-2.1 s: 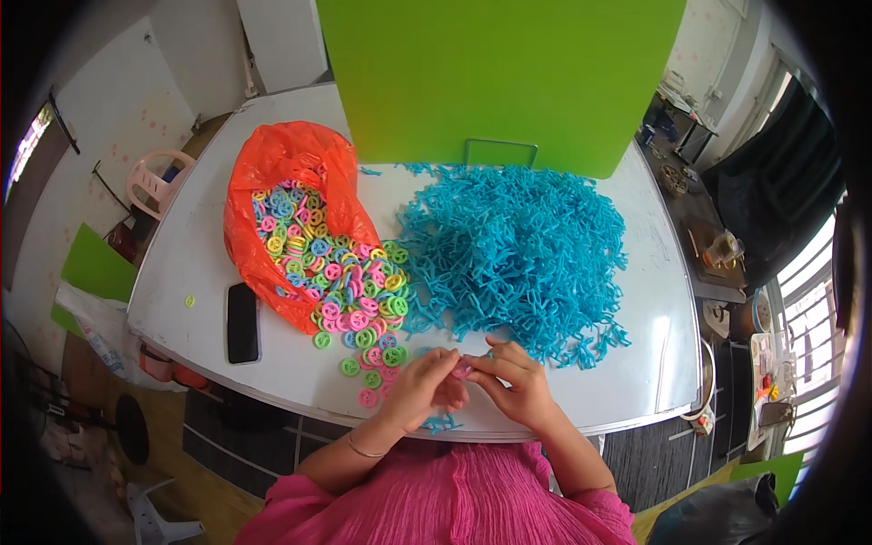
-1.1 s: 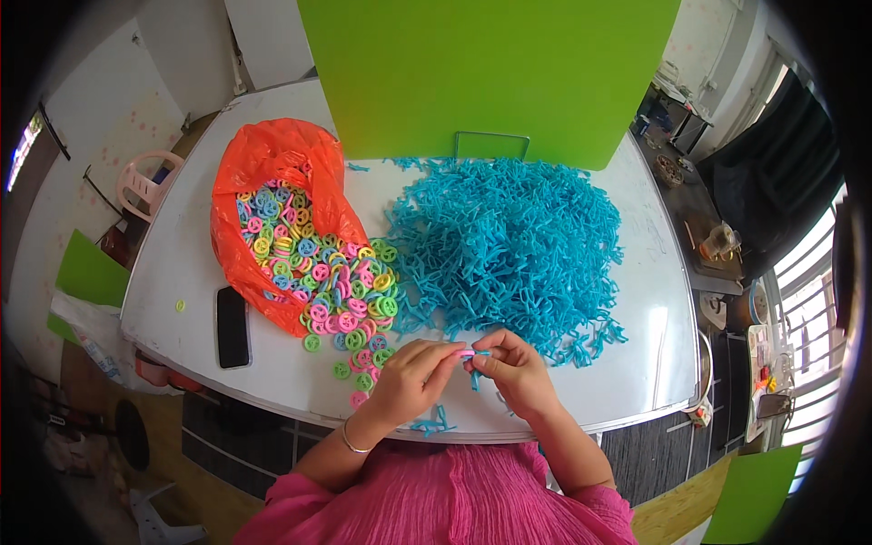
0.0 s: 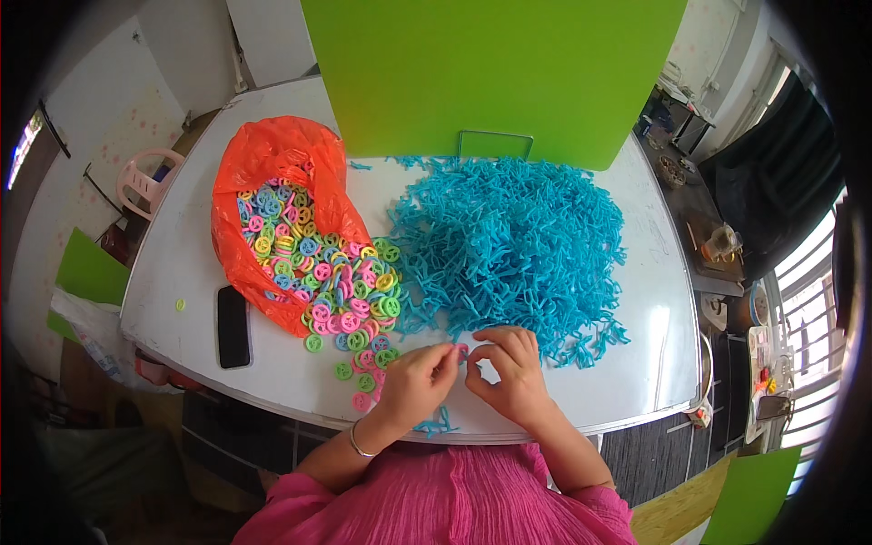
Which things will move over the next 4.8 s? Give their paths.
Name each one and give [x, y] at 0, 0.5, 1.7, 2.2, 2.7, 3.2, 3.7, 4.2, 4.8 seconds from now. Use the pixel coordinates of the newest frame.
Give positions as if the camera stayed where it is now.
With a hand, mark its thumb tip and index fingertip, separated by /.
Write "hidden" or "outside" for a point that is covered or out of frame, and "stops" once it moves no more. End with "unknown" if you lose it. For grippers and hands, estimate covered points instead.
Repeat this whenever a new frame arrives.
pink plastic wheel: [461, 352] [462, 348] [457, 351] [456, 354] [436, 357] [468, 373] [476, 362] [477, 380] [460, 377]
blue plastic toy bike frame: hidden hidden [464, 357] [464, 359] [452, 364] [484, 352] [492, 344] [479, 354] [475, 357]
pink plastic wheel: hidden hidden hidden hidden hidden hidden hidden [344, 322] [454, 352]
left hand: [453, 353]/[452, 346] [461, 356]/[455, 355] [450, 342]/[454, 357] [448, 343]/[453, 361] [437, 341]/[441, 350] [379, 316]/[375, 320] [328, 323]/[320, 319] [348, 324]/[336, 315] [441, 355]/[449, 339]
right hand: [474, 366]/[476, 356] [471, 369]/[472, 349] [473, 362]/[474, 352] [472, 366]/[472, 360] [486, 375]/[472, 352] [485, 356]/[473, 345] [498, 339]/[482, 331] [478, 357]/[473, 337] [465, 367]/[465, 354]

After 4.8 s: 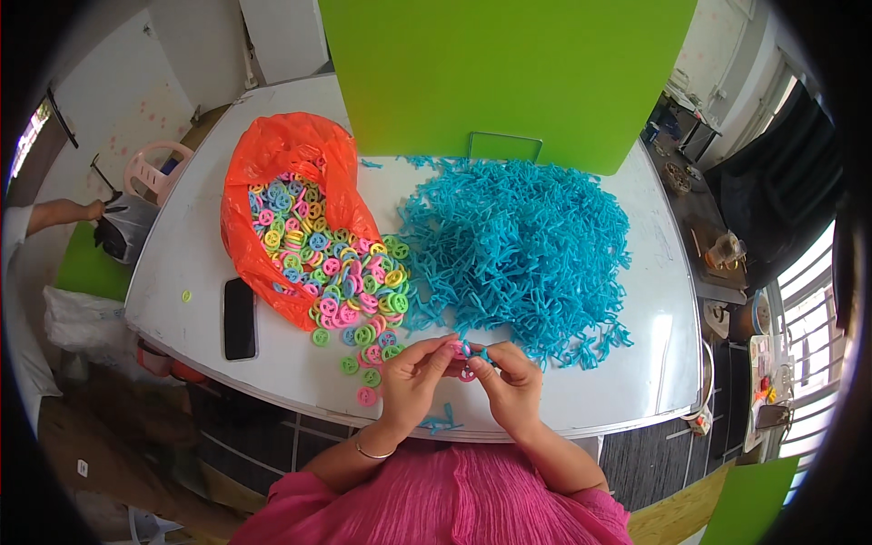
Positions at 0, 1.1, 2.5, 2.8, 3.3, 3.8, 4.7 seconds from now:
blue plastic toy bike frame: [440, 421] [440, 421] [441, 404] [490, 355] [481, 358] [478, 362] [464, 363]
green plastic wheel: hidden hidden hidden [445, 345] [460, 345] [465, 354] [449, 337]
left hand: [447, 351]/[456, 336] [445, 351]/[454, 336] [394, 351]/[387, 338] [441, 351]/[438, 338] [449, 347]/[457, 331] [453, 351]/[465, 340] [444, 343]/[452, 331]
right hand: [471, 364]/[471, 351] [470, 371]/[469, 350] [449, 413]/[439, 391] [494, 364]/[485, 349] [481, 358]/[479, 352] [469, 368]/[474, 350] [472, 382]/[491, 344]

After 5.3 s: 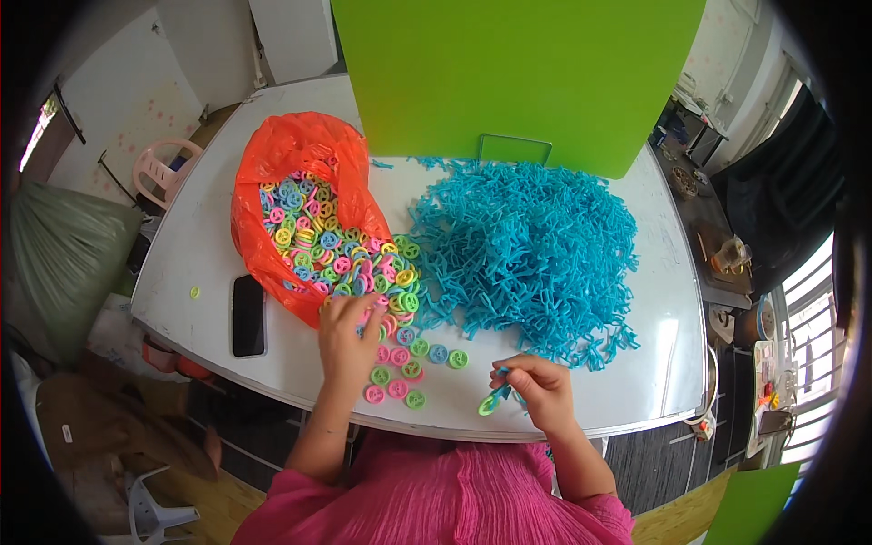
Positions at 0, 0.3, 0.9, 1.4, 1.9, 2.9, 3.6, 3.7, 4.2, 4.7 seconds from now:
blue plastic toy bike frame: [504, 387] [492, 369] [494, 362] [490, 368] [479, 381] [494, 371] hidden hidden hidden hidden
green plastic wheel: hidden hidden [460, 353] [471, 366] [468, 366] [482, 353] hidden hidden hidden hidden
blue plastic toy bike frame: [530, 397] [530, 397] [530, 397] [530, 397] [530, 397] [530, 397] [530, 397] [530, 397] [524, 373] [498, 371]
green plastic wheel: [411, 369] [411, 369] hidden hidden hidden hidden [408, 367] [411, 362] [427, 337] [470, 347]
left hand: [387, 317]/[381, 300] [408, 311]/[403, 295] [452, 336]/[455, 343] [467, 351]/[463, 367] [457, 357]/[452, 368] [434, 336]/[442, 339] [414, 376]/[408, 357] [415, 373]/[406, 354] [430, 341]/[420, 335] [466, 347]/[465, 341]
right hand: [508, 375]/[496, 368] [495, 355]/[489, 335] [490, 366]/[490, 340] [480, 374]/[490, 359] [484, 365]/[493, 358] [505, 350]/[499, 348] [572, 466]/[569, 441] [545, 448]/[541, 419] [522, 389]/[530, 361] [507, 357]/[482, 355]

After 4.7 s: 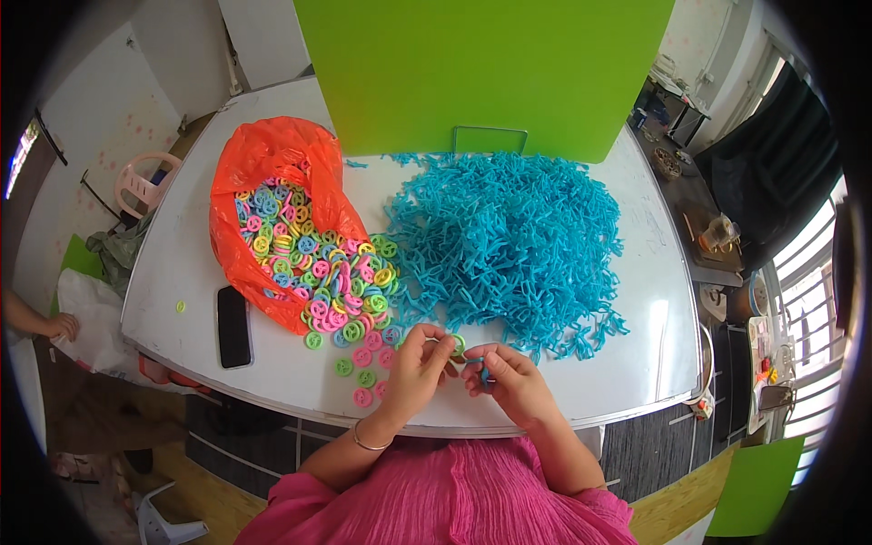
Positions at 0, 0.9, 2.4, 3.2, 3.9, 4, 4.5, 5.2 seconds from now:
blue plastic toy bike frame: [481, 368] [484, 365] [468, 381] [475, 380] [474, 382] [475, 383] [489, 378] [459, 381]
green plastic wheel: [454, 343] [457, 344] [459, 362] [465, 372] [460, 370] [463, 368] [469, 358] [455, 356]
left hand: [450, 343]/[449, 338] [447, 340]/[459, 344] [450, 350]/[453, 376] [455, 360]/[459, 384] [454, 356]/[455, 381] [454, 358]/[451, 380] [444, 349]/[455, 343] [439, 347]/[450, 345]
right hand: [491, 352]/[466, 351] [481, 368]/[478, 347] [466, 376]/[471, 369] [480, 366]/[480, 364] [476, 373]/[479, 369] [477, 373]/[478, 368] [486, 354]/[487, 347] [473, 379]/[471, 362]

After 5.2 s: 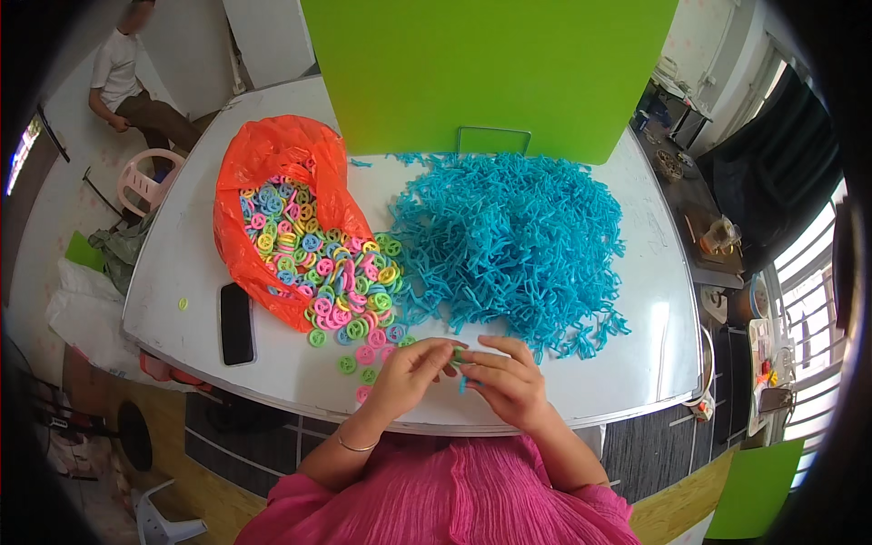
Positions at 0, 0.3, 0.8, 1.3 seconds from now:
blue plastic toy bike frame: [463, 379] [510, 344] [487, 355] [478, 364]
green plastic wheel: [459, 354] [500, 370] [477, 375] [465, 376]
right hand: [477, 377]/[475, 359] [506, 354]/[503, 344] [480, 364]/[480, 354] [472, 368]/[471, 350]

